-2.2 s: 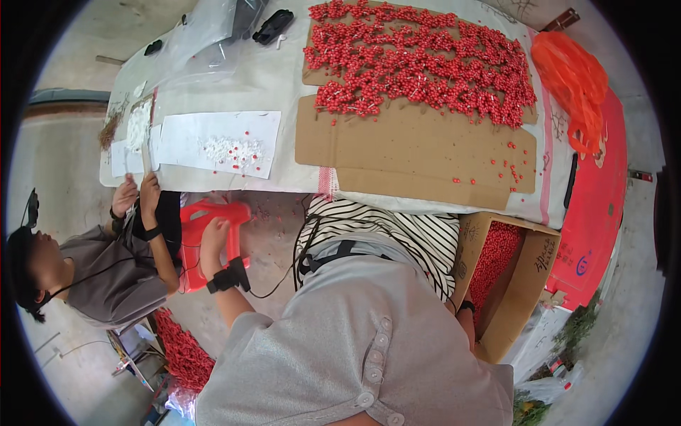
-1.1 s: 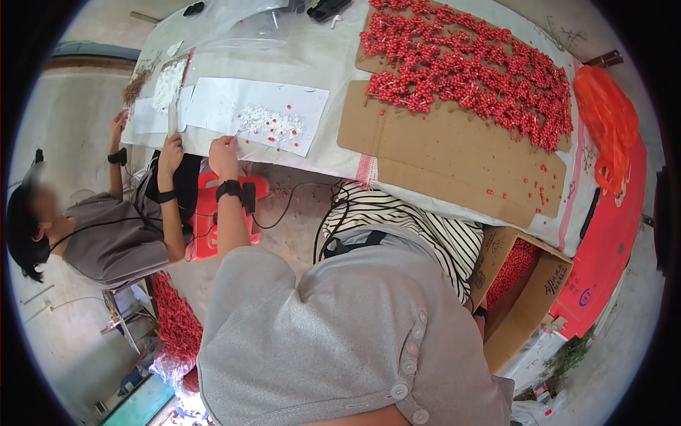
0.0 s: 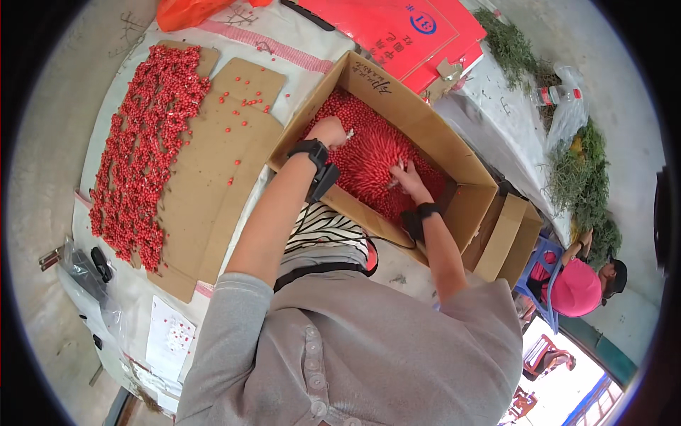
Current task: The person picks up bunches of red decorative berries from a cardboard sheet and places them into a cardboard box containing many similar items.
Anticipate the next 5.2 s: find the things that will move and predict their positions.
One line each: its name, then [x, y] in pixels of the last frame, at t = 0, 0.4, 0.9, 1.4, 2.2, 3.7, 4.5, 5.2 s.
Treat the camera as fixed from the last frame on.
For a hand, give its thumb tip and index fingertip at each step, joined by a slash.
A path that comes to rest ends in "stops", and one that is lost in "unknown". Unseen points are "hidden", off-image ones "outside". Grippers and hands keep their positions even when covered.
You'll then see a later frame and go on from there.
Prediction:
berry sprig with glue-coated tips: [349, 134] [344, 131] [339, 139] hidden hidden hidden [159, 230] [164, 223]
left hand: [340, 142]/[336, 144] [329, 140]/[326, 143] [332, 141]/[332, 145] [338, 133]/[329, 139] [329, 143]/[325, 146] [346, 123]/[339, 125] [168, 236]/[169, 238] [171, 239]/[173, 244]
right hand: [392, 167]/[401, 159] [385, 169]/[392, 168] [386, 175]/[402, 172] [390, 177]/[402, 171] [384, 179]/[393, 174] [388, 181]/[396, 181] stops

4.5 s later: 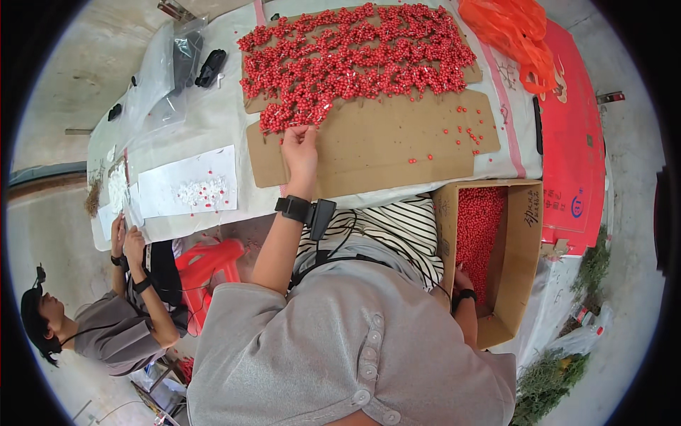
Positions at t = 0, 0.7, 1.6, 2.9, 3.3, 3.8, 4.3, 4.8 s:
left hand: [312, 126]/[309, 129] [311, 131]/[305, 135] [201, 248]/[203, 252] [200, 229]/[199, 229] [194, 234]/[195, 236] [197, 229]/[201, 232] [216, 217]/[214, 223] [216, 215]/[214, 224]
right hand: [450, 268]/[450, 272] [450, 267]/[451, 272] [455, 250]/[451, 256] [483, 249]/[492, 246] [475, 245]/[477, 243] [471, 243]/[473, 243] [459, 235]/[461, 237] [459, 236]/[461, 237]

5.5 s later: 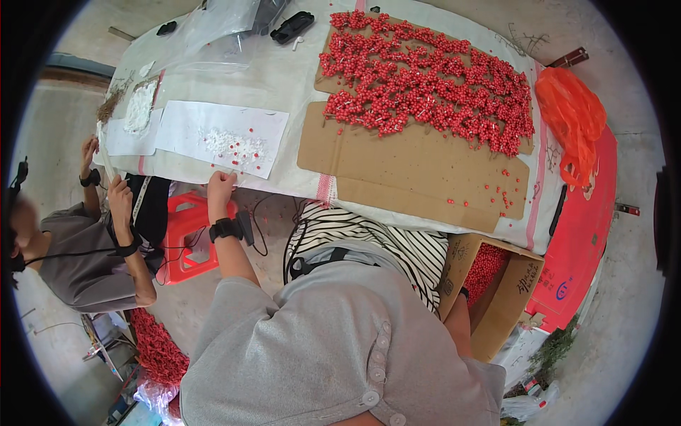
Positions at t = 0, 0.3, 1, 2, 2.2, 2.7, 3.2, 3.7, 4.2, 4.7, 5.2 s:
small white bowl: hidden hidden hidden hidden hidden [463, 293] [454, 306] [460, 293] [478, 289] [456, 298] [483, 293]
right hand: [449, 277]/[449, 278] [449, 277]/[449, 277] [451, 278]/[451, 278] [434, 282]/[438, 280] [441, 290]/[449, 284] [467, 302]/[473, 296] [471, 304]/[475, 305] [463, 302]/[463, 298] [470, 292]/[491, 286] [454, 290]/[455, 281] [471, 295]/[495, 293]

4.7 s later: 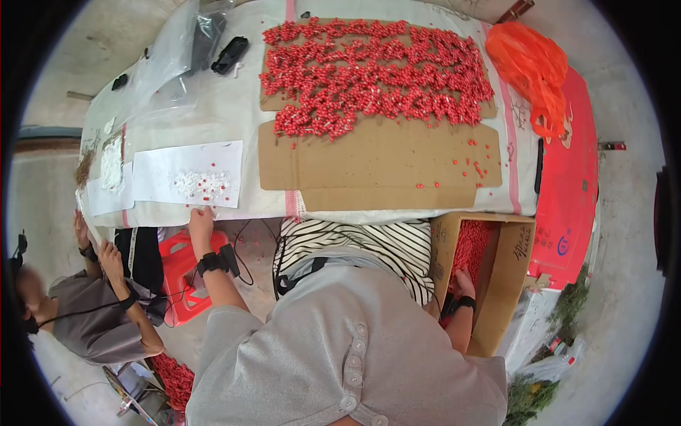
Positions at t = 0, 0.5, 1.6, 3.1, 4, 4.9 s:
berry sprig with glue-coated tips: hidden hidden hidden hidden [196, 211] [194, 189]
small white bowl: [459, 277] [484, 267] [482, 276] hidden hidden hidden
left hand: [205, 207]/[201, 217] [202, 207]/[200, 217] [201, 204]/[199, 214] [212, 205]/[208, 214] [206, 230]/[207, 234] [189, 206]/[186, 206]
right hand: [454, 270]/[454, 261] [472, 271]/[497, 263] [472, 277]/[494, 273] [453, 256]/[452, 257] [455, 252]/[450, 255] [456, 256]/[447, 260]

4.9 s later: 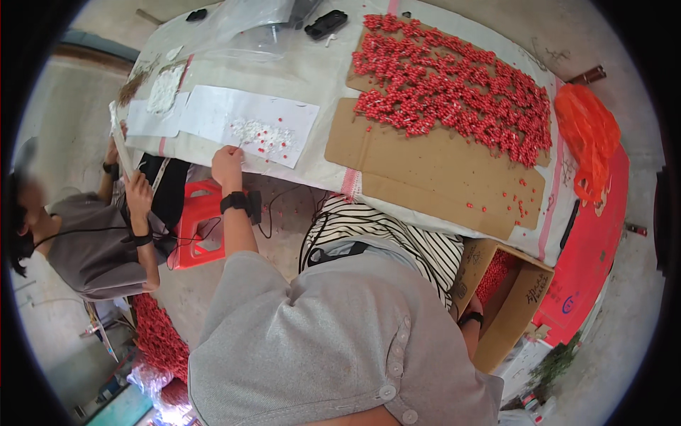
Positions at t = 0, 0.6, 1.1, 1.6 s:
berry sprig with glue-coated tips: [250, 133] [522, 227] [485, 279] [500, 269]
small white bowl: hidden [466, 313] [471, 314] [450, 309]
left hand: [239, 147]/[235, 147] [503, 226]/[496, 224] [485, 270]/[488, 261] [488, 272]/[487, 264]
right hand: [469, 284]/[459, 286] [472, 312]/[471, 308] [476, 310]/[474, 310] [452, 306]/[449, 308]

